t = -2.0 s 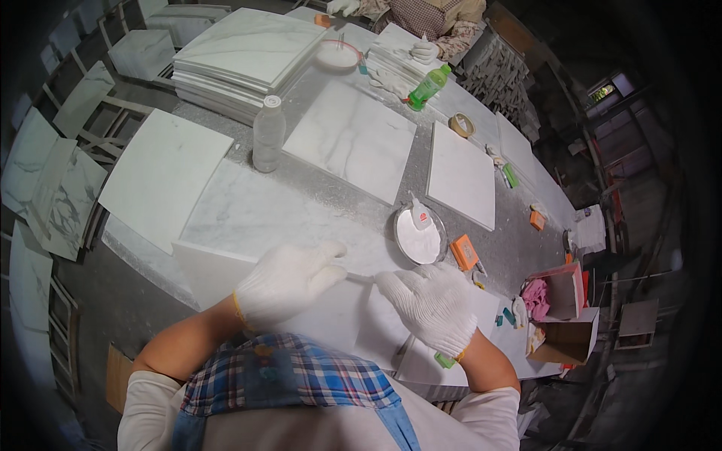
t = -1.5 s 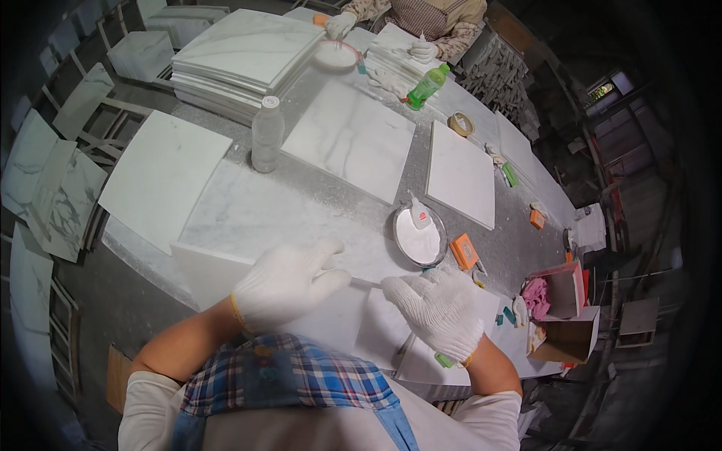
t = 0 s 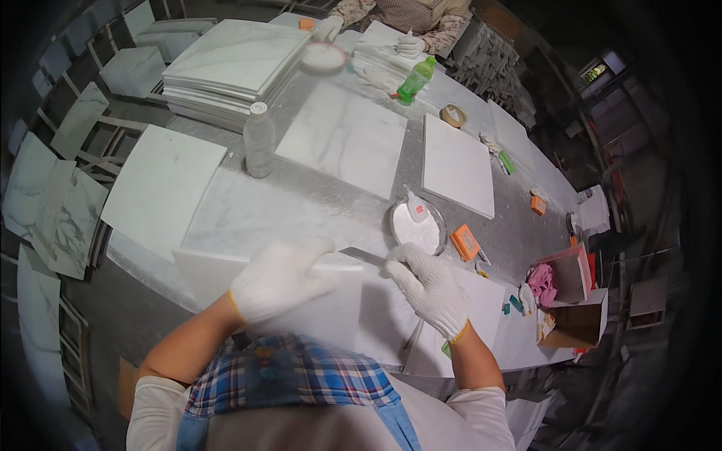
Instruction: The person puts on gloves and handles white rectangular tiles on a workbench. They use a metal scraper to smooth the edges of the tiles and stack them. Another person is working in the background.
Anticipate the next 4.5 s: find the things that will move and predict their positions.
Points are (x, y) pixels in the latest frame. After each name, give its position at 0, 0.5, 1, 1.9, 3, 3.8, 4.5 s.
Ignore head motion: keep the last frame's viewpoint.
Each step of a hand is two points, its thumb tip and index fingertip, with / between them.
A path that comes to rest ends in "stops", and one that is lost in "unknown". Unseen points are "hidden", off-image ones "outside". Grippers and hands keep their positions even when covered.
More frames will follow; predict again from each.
metal scraper blade: (365, 257) (359, 263) (357, 252) (342, 270) (362, 239) (345, 241) (345, 243)
left hand: (328, 283)/(324, 246) (330, 280)/(322, 239) (327, 280)/(320, 241) (324, 287)/(322, 246) (324, 285)/(328, 252) (327, 264)/(323, 248) (326, 266)/(324, 245)
right hand: (388, 267)/(392, 266) (391, 276)/(380, 265) (386, 264)/(379, 255) (362, 255)/(352, 258) (377, 244)/(376, 248) (366, 239)/(364, 233) (378, 241)/(372, 237)

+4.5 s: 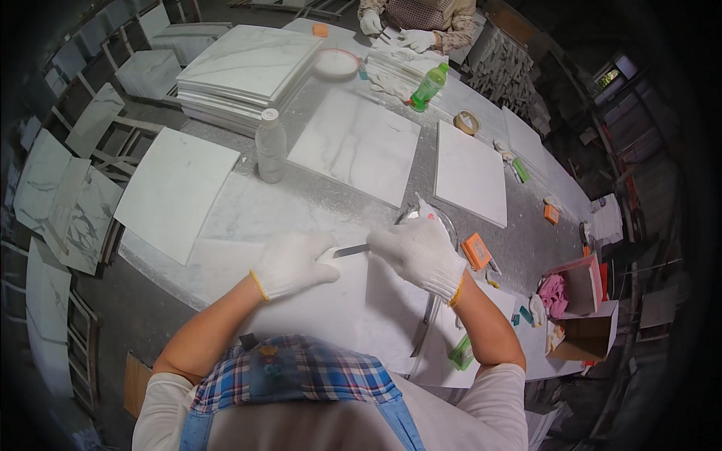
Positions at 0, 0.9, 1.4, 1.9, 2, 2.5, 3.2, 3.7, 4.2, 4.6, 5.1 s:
metal scraper blade: (353, 250) (371, 241) (343, 249) (385, 272) (393, 251) (363, 256) (356, 254) (364, 245) (347, 249) (349, 258) (346, 263)
left hand: (334, 272)/(332, 252) (332, 273)/(326, 256) (333, 273)/(325, 256) (334, 274)/(326, 257) (333, 275)/(327, 256) (328, 278)/(319, 254) (326, 277)/(311, 255) (324, 280)/(311, 258) (336, 294)/(325, 235) stops
right hand: (386, 249)/(380, 245) (394, 245)/(394, 239) (371, 243)/(371, 239) (409, 269)/(408, 261) (412, 261)/(410, 253) (368, 278)/(366, 271) (356, 284)/(358, 279) (379, 266)/(371, 263) (374, 254)/(365, 258) (375, 262)/(371, 273) (377, 274)/(372, 281)

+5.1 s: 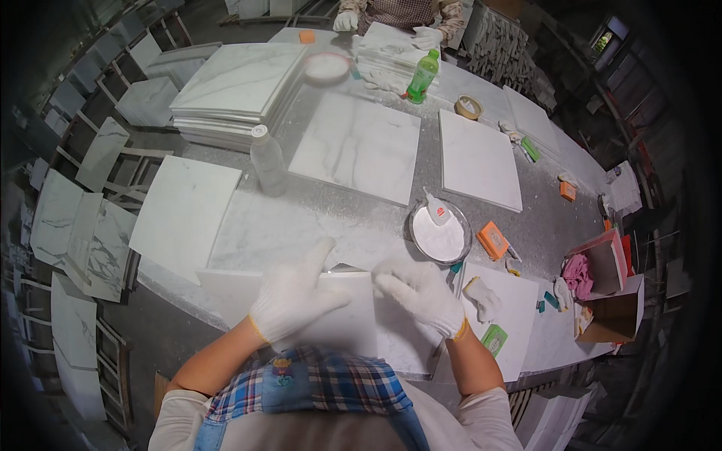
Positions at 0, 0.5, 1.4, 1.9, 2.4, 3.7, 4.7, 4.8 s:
white marble tile: (296, 316) (295, 316) (310, 315) (293, 311) (296, 298) (327, 204) (323, 249) (322, 252)
metal scraper blade: (352, 269) (434, 242) hidden hidden hidden hidden hidden hidden
left hand: (343, 299)/(326, 240) (344, 293)/(332, 266) (348, 271)/(341, 252) (298, 249)/(291, 239) (245, 280)/(247, 281) (265, 176)/(265, 163) (271, 243)/(320, 255) (272, 239)/(324, 252)
right hand: (384, 278)/(381, 285) (442, 245)/(447, 247) (411, 238)/(406, 229) (378, 268)/(377, 262) (381, 273)/(383, 263) (457, 242)/(457, 230) (412, 278)/(408, 260) (409, 280)/(405, 263)

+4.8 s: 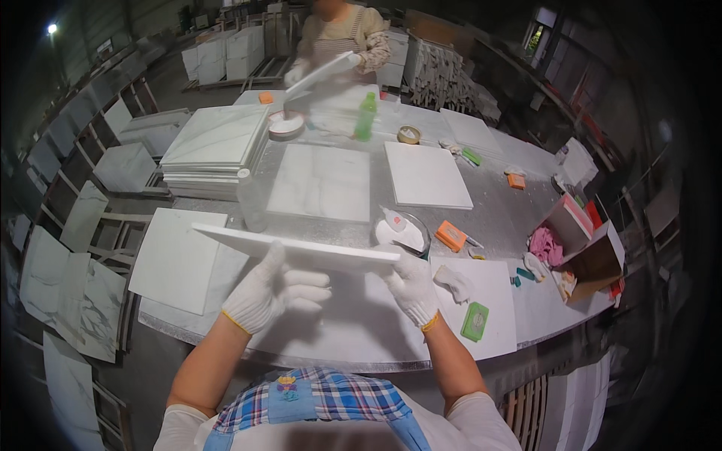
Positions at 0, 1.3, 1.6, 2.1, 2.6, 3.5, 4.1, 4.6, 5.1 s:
white marble tile: (307, 254) (302, 243) (309, 236) (306, 231) (311, 244) (315, 237) (305, 235) stops
metal scraper blade: (320, 327) (314, 320) (322, 340) (360, 331) (420, 313) (378, 202) (380, 228) (402, 211) (396, 229)
left hand: (269, 240)/(308, 254) (298, 204)/(318, 249) (301, 206)/(321, 250) (336, 208)/(356, 241) (308, 209)/(324, 251) (293, 194)/(301, 248) (293, 200)/(301, 254) (289, 201)/(290, 240) (285, 202)/(294, 252)
right hand: (381, 267)/(374, 255) (312, 348)/(317, 333) (319, 362)/(327, 355) (338, 346)/(338, 335) (426, 311)/(424, 308) (396, 210)/(391, 213) (392, 217)/(385, 218) (414, 205)/(413, 213) (408, 214)/(404, 219)

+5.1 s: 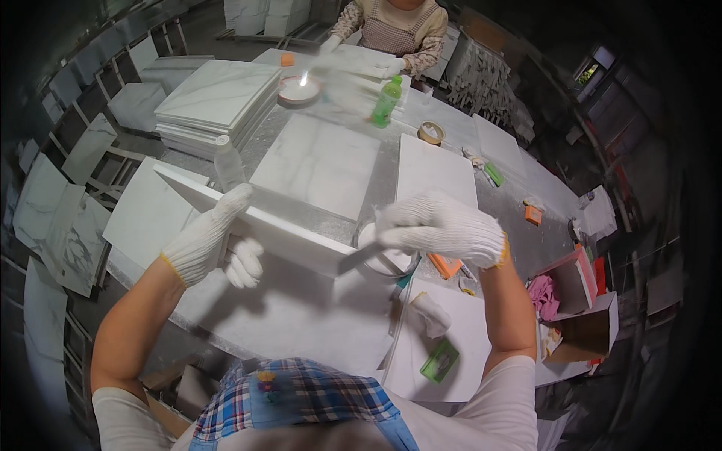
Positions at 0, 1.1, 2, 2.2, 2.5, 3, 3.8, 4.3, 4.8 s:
white marble tile: (265, 231) (267, 227) (266, 233) (257, 229) (252, 238) (258, 236) (250, 312) (266, 308) (272, 301)
metal scraper blade: (360, 257) (363, 220) (539, 206) (361, 215) hidden (118, 399) (369, 307) (359, 327) (354, 339)
left hand: (245, 186)/(251, 242) (250, 182)/(254, 243) (242, 188)/(258, 238) (249, 193)/(267, 236) (251, 200)/(272, 226) (257, 206)/(277, 243) (247, 337)/(271, 331) (266, 358)/(282, 356) (268, 355)/(286, 366)
right hand: (387, 237)/(384, 239) (388, 222)/(381, 232) (538, 218)/(521, 210) (383, 235)/(372, 236) (127, 432)/(114, 412) (173, 403)/(165, 387) (377, 323)/(371, 328) (367, 344)/(362, 346) (357, 360)/(358, 364)

